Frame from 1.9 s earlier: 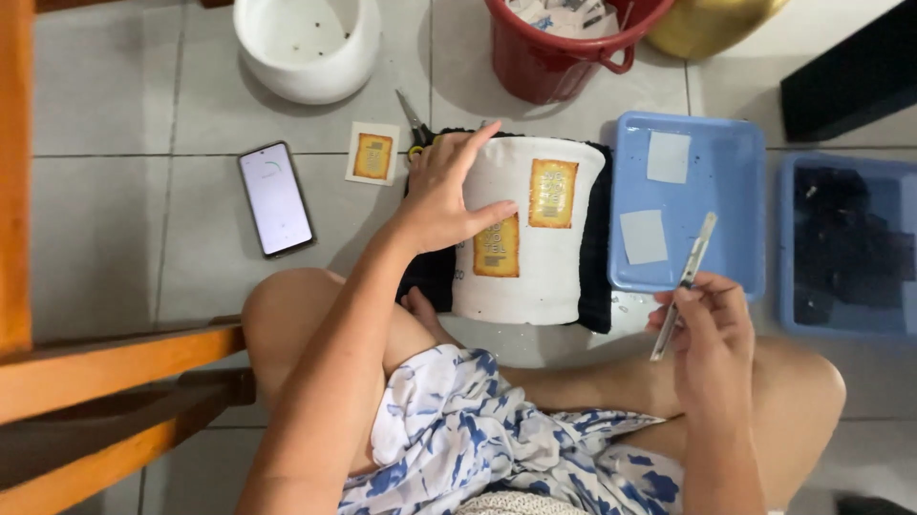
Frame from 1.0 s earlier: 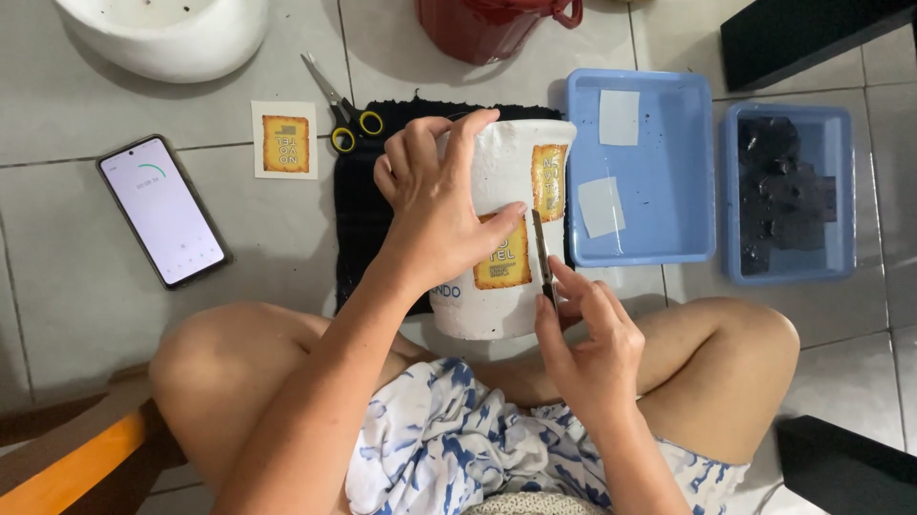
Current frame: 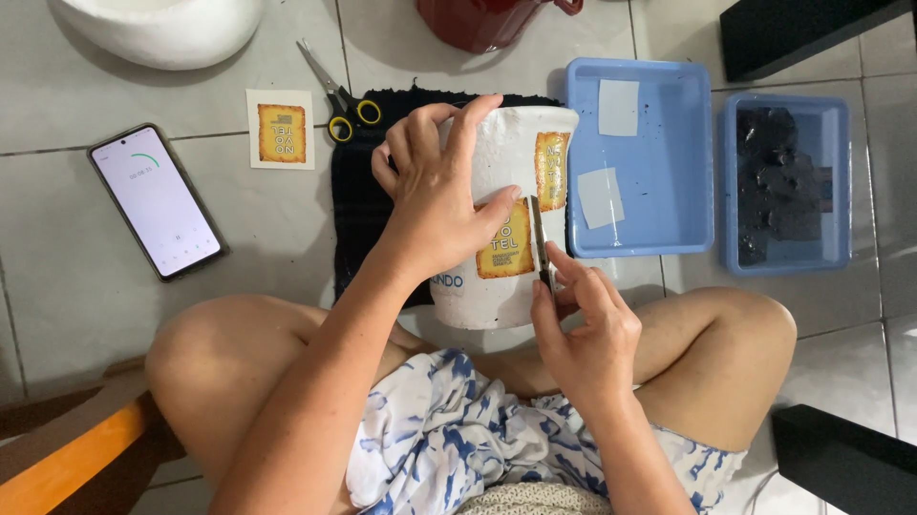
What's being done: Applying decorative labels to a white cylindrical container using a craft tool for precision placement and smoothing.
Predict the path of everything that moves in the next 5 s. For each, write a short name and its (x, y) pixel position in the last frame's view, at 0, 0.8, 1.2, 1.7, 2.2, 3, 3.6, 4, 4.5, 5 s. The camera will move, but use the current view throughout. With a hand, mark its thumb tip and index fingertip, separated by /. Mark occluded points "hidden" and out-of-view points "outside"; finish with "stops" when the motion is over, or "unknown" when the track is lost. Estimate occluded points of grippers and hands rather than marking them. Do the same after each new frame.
slim metal craft knife: (545, 263) (548, 265) (550, 265) (553, 262) (542, 262) (541, 281) (539, 304) (541, 316) (554, 347) (597, 332)
left hand: (512, 194)/(495, 106) (513, 193)/(495, 107) (513, 194)/(495, 107) (518, 196)/(489, 109) (518, 197)/(492, 108) (519, 197)/(489, 110) (516, 197)/(487, 110) (517, 197)/(485, 109) (520, 205)/(485, 105) (536, 223)/(490, 102)
right hand: (543, 285)/(552, 253) (550, 286)/(557, 253) (552, 283)/(559, 251) (554, 282)/(560, 249) (547, 281)/(550, 250) (547, 303)/(543, 278) (543, 323)/(540, 300) (546, 333)/(542, 308) (564, 369)/(557, 338) (601, 354)/(604, 327)

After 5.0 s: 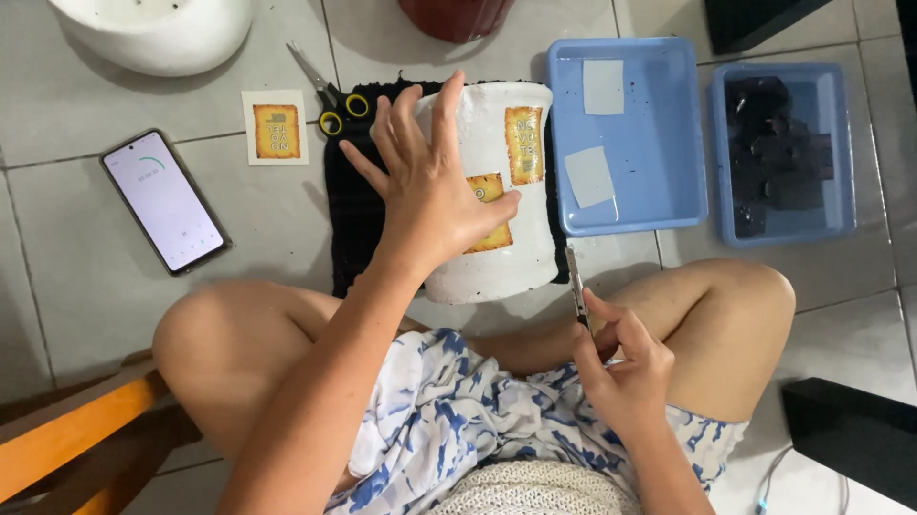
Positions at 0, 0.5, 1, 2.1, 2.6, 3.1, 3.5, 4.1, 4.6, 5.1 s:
slim metal craft knife: (580, 303) (598, 296) (602, 297) (613, 289) (600, 273) (590, 261) (602, 262) (616, 269) (555, 312) (341, 190)
left hand: (514, 201)/(458, 82) (544, 227)/(540, 215) (557, 226)/(538, 200) outside outside outside outside outside (206, 66)/(264, 116) (287, 77)/(289, 78)
right hand: (585, 325)/(587, 298) (598, 317)/(604, 290) (596, 316)/(603, 286) (603, 303)/(610, 274) unknown

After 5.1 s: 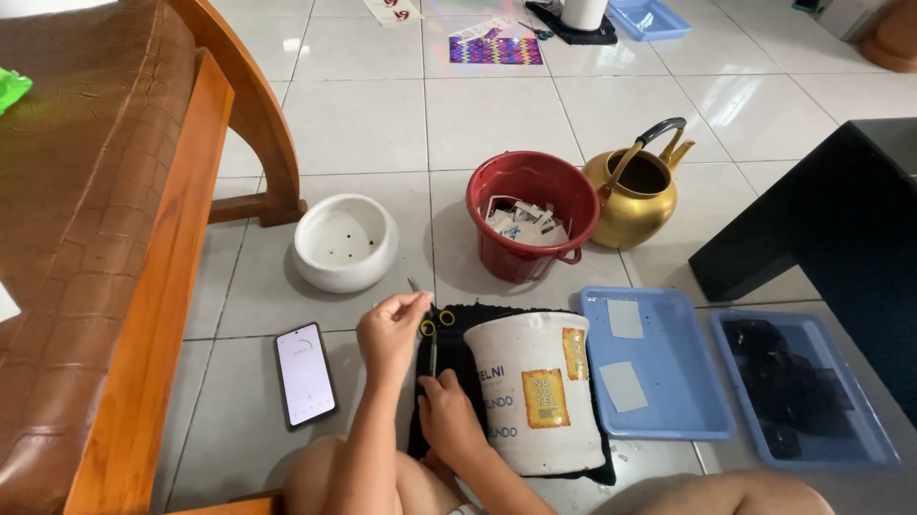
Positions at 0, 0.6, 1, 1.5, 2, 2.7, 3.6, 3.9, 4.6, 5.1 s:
left hand: (428, 296)/(426, 296) (688, 402)/(655, 406) (651, 423)/(653, 379) (677, 429)/(660, 394) (518, 339)/(515, 307) (514, 334)/(501, 317) (503, 327)/(501, 313) (505, 326)/(501, 314) (506, 325)/(501, 314) (559, 334)/(535, 311)
right hand: (423, 398)/(421, 380) (691, 384)/(685, 374) (660, 371)/(660, 367) (650, 366)/(662, 371) (580, 439)/(578, 388) (579, 382)/(577, 340) (550, 388)/(562, 340) (544, 386)/(555, 337) (540, 388)/(550, 336) (670, 380)/(673, 395)

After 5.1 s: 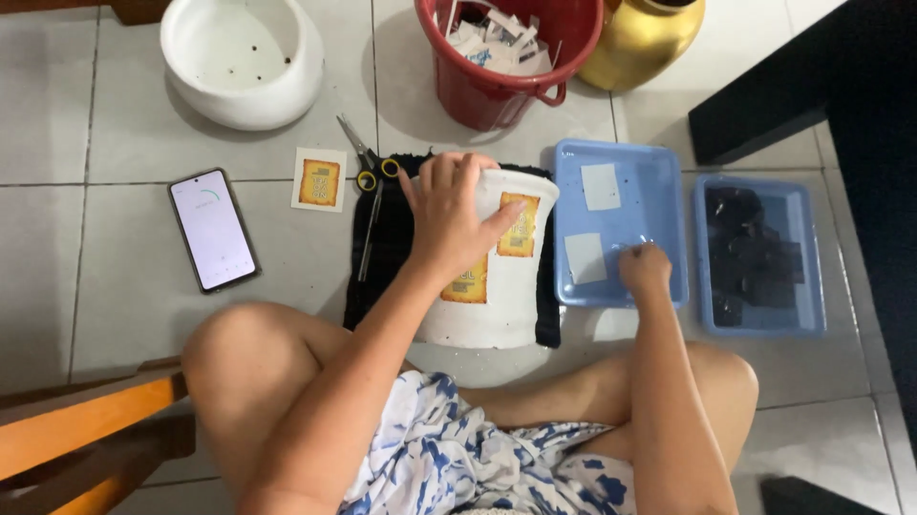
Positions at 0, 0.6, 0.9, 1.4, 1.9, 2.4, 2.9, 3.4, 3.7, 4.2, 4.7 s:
white cylindrical ceramic pot: (484, 259) (475, 274) (475, 272) (475, 269) (473, 271) (476, 265) (479, 274) (477, 274) (476, 275) (477, 270) (510, 260)
left hand: (517, 206)/(490, 175) (498, 207)/(482, 187) (497, 207)/(476, 187) (495, 215)/(476, 185) (502, 220)/(475, 186) (499, 230)/(481, 177) (498, 215)/(473, 184) (502, 218)/(483, 185) (505, 228)/(486, 183) (417, 155)/(433, 169) (413, 145)/(438, 133)
right hand: (630, 252)/(629, 267) (516, 211)/(510, 196) (499, 256)/(515, 200) (504, 254)/(522, 199) (524, 247)/(535, 197) (526, 196)/(534, 168) (526, 199)/(534, 183) (529, 216)/(571, 180) (522, 228)/(575, 194) (543, 357)/(532, 362) (577, 359)/(544, 358)

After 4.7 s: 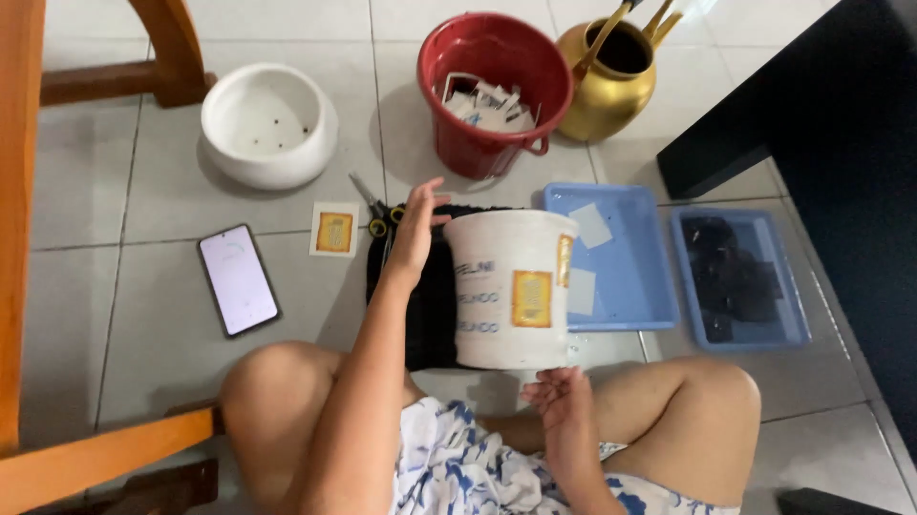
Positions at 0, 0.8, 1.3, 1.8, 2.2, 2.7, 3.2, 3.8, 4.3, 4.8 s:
white cylindrical ceramic pot: (512, 289) (470, 284) (476, 284) (494, 276) (502, 279) (502, 279) (502, 279) (494, 277) stops
slim metal craft knife: (379, 278) (379, 278) (379, 278) (379, 278) (379, 278) (395, 277) (629, 308) (598, 231) (578, 252) (568, 263)
left hand: (423, 191)/(442, 181) (426, 192)/(413, 218) (436, 188)/(442, 213) (464, 206)/(470, 197) (391, 241)/(381, 236) (378, 290)/(366, 281) (578, 332)/(562, 314) (497, 215)/(503, 202) (497, 227)/(510, 202) (490, 235)/(508, 204)
right hand: (582, 373)/(551, 376) (502, 367)/(483, 367) (513, 336)/(507, 301) (576, 295)/(567, 284) (607, 293)/(607, 280) (639, 319)/(635, 310) (530, 352)/(559, 279) (590, 259)/(579, 247) (572, 278)/(567, 269) (566, 289)/(567, 287)

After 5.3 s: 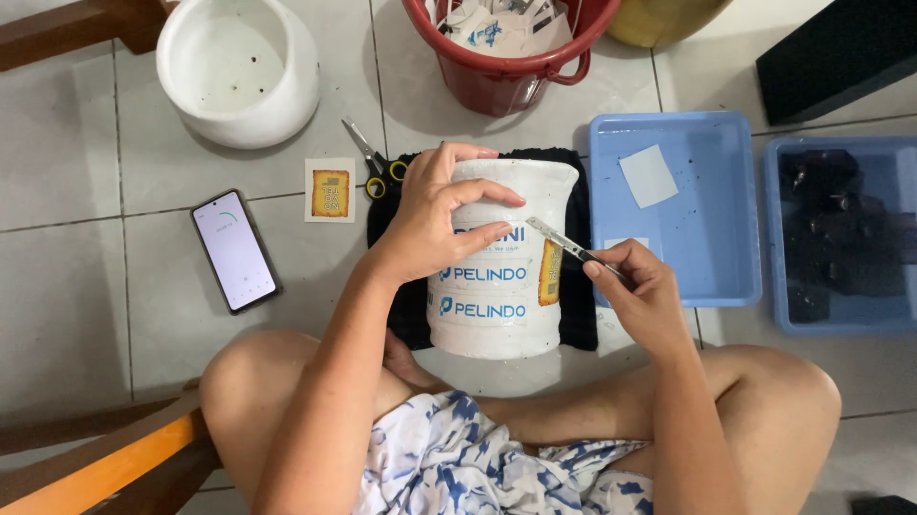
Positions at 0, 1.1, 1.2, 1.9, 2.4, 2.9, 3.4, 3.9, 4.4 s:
slim metal craft knife: (580, 253) (598, 272) (594, 272) (574, 285) (591, 279) (573, 277) stops
dark blue PELNI decal: (500, 236) (450, 249) (434, 234) (485, 268) (485, 270) (433, 237) (453, 241) stops
light blue PELINDO decal: (483, 273) (483, 273) (483, 273) (506, 271) (451, 275) (421, 259) (434, 255) stops
left hand: (508, 231)/(513, 208) (448, 249)/(448, 247) (425, 244)/(433, 240) (505, 281)/(531, 260) (473, 288)/(498, 263) (417, 259)/(437, 211) (441, 263)/(459, 207) stops
right hand: (592, 266)/(594, 265) (606, 281)/(610, 277) (603, 282)/(606, 279) (580, 295)/(582, 287) (599, 288)/(599, 280) (581, 287)/(581, 283) stops

